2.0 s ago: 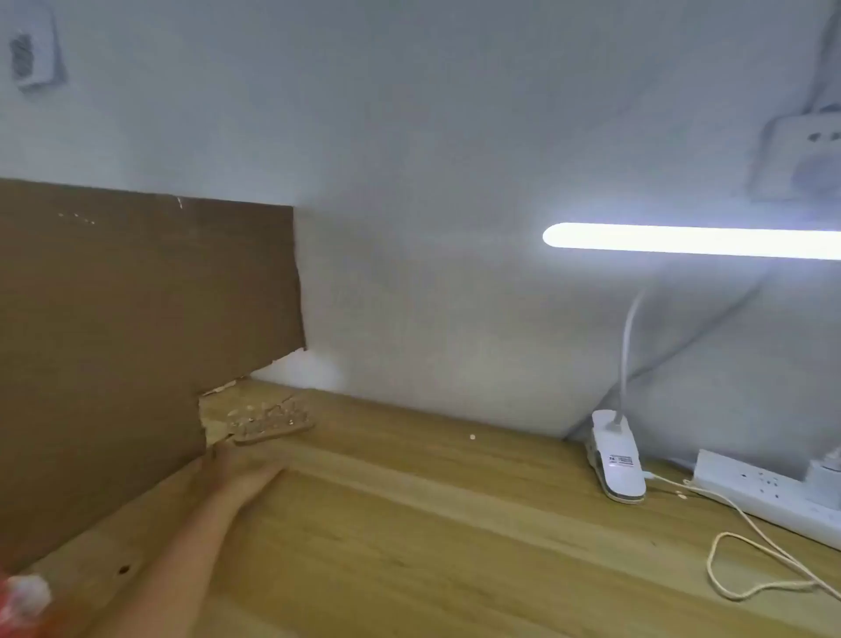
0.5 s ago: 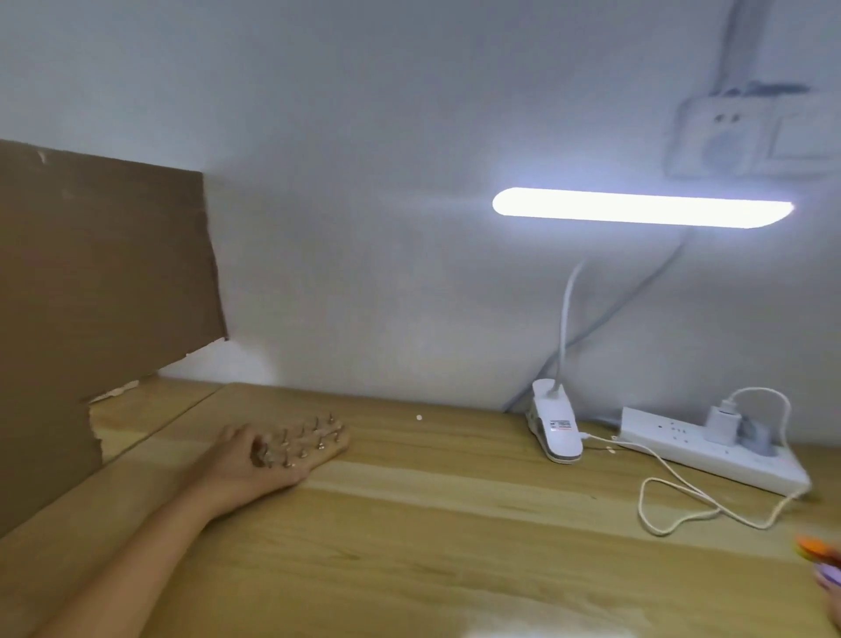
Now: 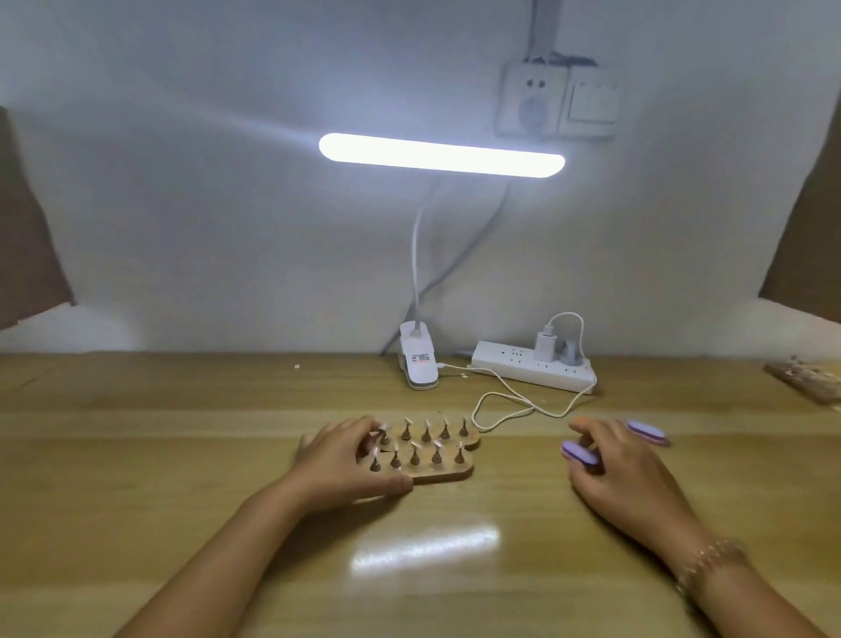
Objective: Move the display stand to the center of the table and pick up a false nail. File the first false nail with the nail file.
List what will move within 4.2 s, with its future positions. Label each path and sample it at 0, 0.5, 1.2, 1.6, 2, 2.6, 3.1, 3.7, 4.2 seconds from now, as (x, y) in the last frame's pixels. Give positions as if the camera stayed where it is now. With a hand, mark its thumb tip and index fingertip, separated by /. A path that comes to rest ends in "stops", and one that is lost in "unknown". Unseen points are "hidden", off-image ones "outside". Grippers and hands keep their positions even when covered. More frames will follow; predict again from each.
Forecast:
wooden nail display stand: (420, 453) (441, 440) (435, 434) stops
false nail on metal holder: (376, 460) (402, 441) (402, 437) (404, 430) (451, 466) (457, 474) (457, 473) (456, 472) (458, 478)
pink and purple nail file block: (580, 454) (571, 439) (567, 440) (490, 430) (467, 468) (474, 472) (472, 475) (468, 477) (478, 465)
left hand: (417, 479)/(387, 422) (410, 462)/(393, 422) (412, 449)/(406, 440) (407, 439)/(407, 440) (444, 475)/(460, 471) (455, 485)/(466, 483) (457, 483)/(466, 485) (453, 478)/(466, 483) (458, 484)/(472, 487)
right hand: (575, 466)/(570, 432) (587, 436)/(563, 432) (550, 430)/(562, 445) (493, 432)/(471, 406) (448, 493)/(463, 454) (453, 492)/(483, 461) (453, 490)/(487, 468) (454, 503)/(468, 457) (456, 490)/(488, 457)

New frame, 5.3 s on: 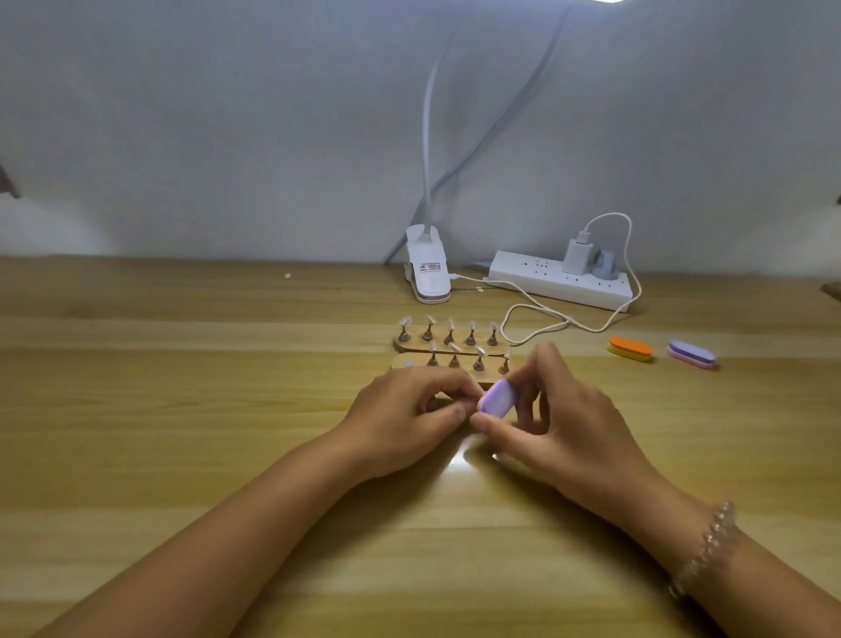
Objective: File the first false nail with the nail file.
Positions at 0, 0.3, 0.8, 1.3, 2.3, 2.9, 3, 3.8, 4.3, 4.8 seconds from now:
pink and purple nail file block: (497, 400) (484, 418) (489, 404) (536, 375) (497, 382) (503, 384) (488, 405) stops
right hand: (475, 426)/(517, 392) (467, 444)/(506, 403) (473, 427)/(501, 382) (556, 350)/(524, 389) (486, 409)/(492, 372) (488, 402)/(517, 393) (475, 427)/(507, 410) (470, 429)/(506, 411) (468, 421)/(510, 410) (473, 419)/(506, 405)

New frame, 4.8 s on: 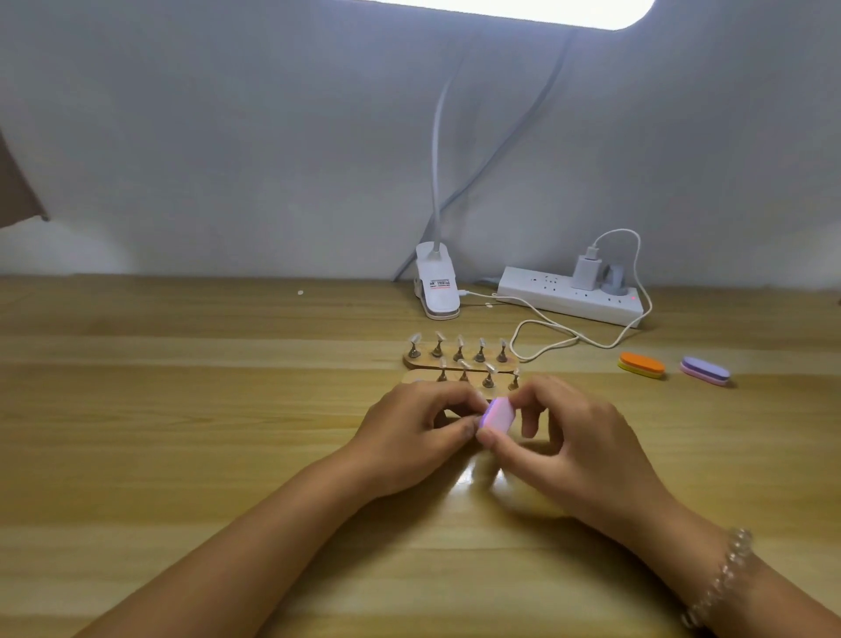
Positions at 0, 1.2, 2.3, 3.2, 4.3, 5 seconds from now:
pink and purple nail file block: (497, 417) (513, 403) (493, 414) (507, 396) stops
right hand: (483, 437)/(516, 423) (490, 423)/(542, 418) (484, 434)/(502, 414) (496, 419)/(518, 406) (498, 409)/(529, 405) (493, 419)/(526, 412)

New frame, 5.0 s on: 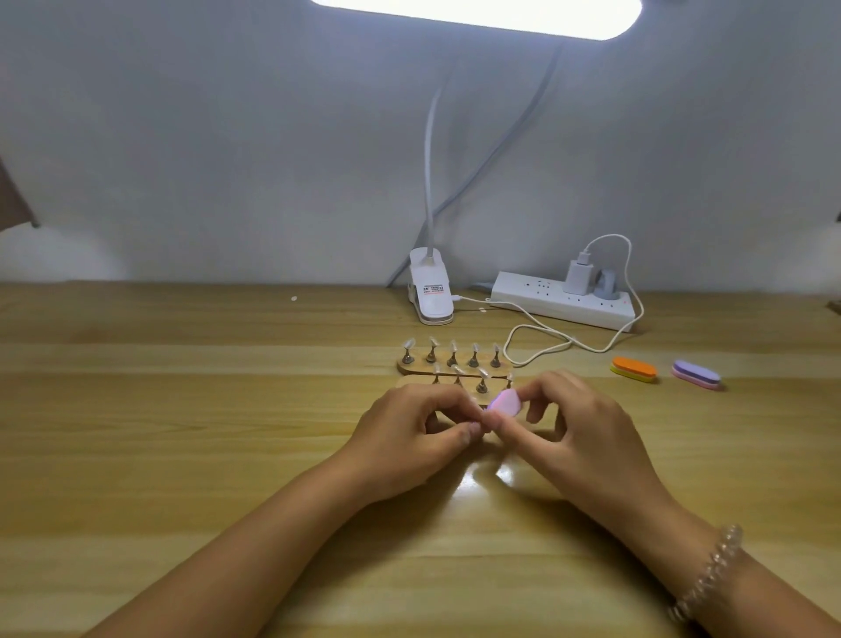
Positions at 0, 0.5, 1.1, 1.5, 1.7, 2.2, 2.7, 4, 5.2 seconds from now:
pink and purple nail file block: (503, 405) (500, 407) (492, 420) (503, 409) (490, 421) (489, 418) (490, 416) (497, 405) (493, 413)
left hand: (476, 427)/(484, 428) (477, 423)/(487, 427) (472, 418)/(485, 424) (472, 409)/(484, 416) (470, 410)/(481, 415) (478, 423)/(490, 425) (478, 421)/(491, 425) stops
right hand: (486, 424)/(519, 417) (480, 431)/(515, 420) (471, 445)/(516, 426) (479, 436)/(529, 424) (470, 447)/(520, 432) (473, 434)/(513, 426) stops

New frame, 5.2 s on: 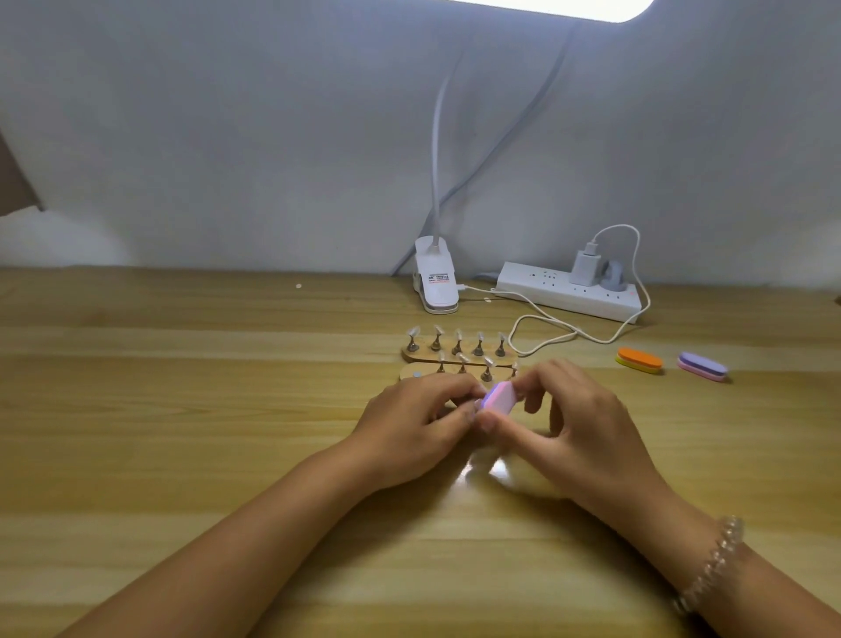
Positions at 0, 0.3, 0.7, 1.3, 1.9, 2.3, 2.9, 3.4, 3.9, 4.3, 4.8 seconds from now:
pink and purple nail file block: (498, 400) (505, 393) (507, 391) (492, 412) (502, 402) (496, 407) (502, 396) (510, 394) (509, 396) (529, 372) (508, 387)
left hand: (479, 403)/(487, 417) (483, 400)/(487, 416) (489, 402)/(494, 408) (482, 415)/(489, 414) (486, 420)/(485, 418) (489, 421)/(488, 419) (471, 415)/(490, 410) (482, 415)/(490, 414) (479, 413)/(493, 409) (476, 393)/(487, 403) (479, 398)/(487, 415)
right hand: (480, 419)/(516, 408) (486, 415)/(521, 405) (502, 401)/(524, 404) (476, 427)/(512, 418) (485, 419)/(514, 412) (484, 424)/(508, 416) (490, 419)/(509, 401) (493, 414)/(528, 406) (494, 415)/(526, 409) (519, 382)/(530, 381) (498, 412)/(515, 396)

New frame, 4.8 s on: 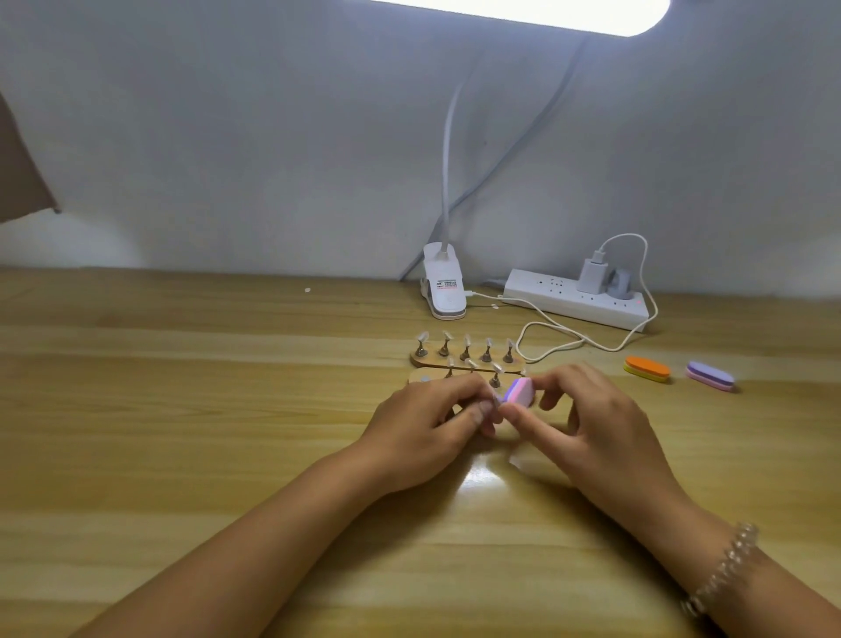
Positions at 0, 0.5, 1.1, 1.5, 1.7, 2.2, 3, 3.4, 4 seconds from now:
pink and purple nail file block: (518, 393) (513, 401) (512, 403) (501, 422) (512, 404) (539, 381) (520, 398) (503, 410) (502, 406)
right hand: (508, 418)/(525, 403) (495, 428)/(530, 407) (493, 437)/(526, 409) (485, 453)/(521, 423) (490, 435)/(526, 413) (522, 394)/(542, 392) (501, 427)/(525, 403) (490, 432)/(516, 416) (494, 427)/(518, 407)

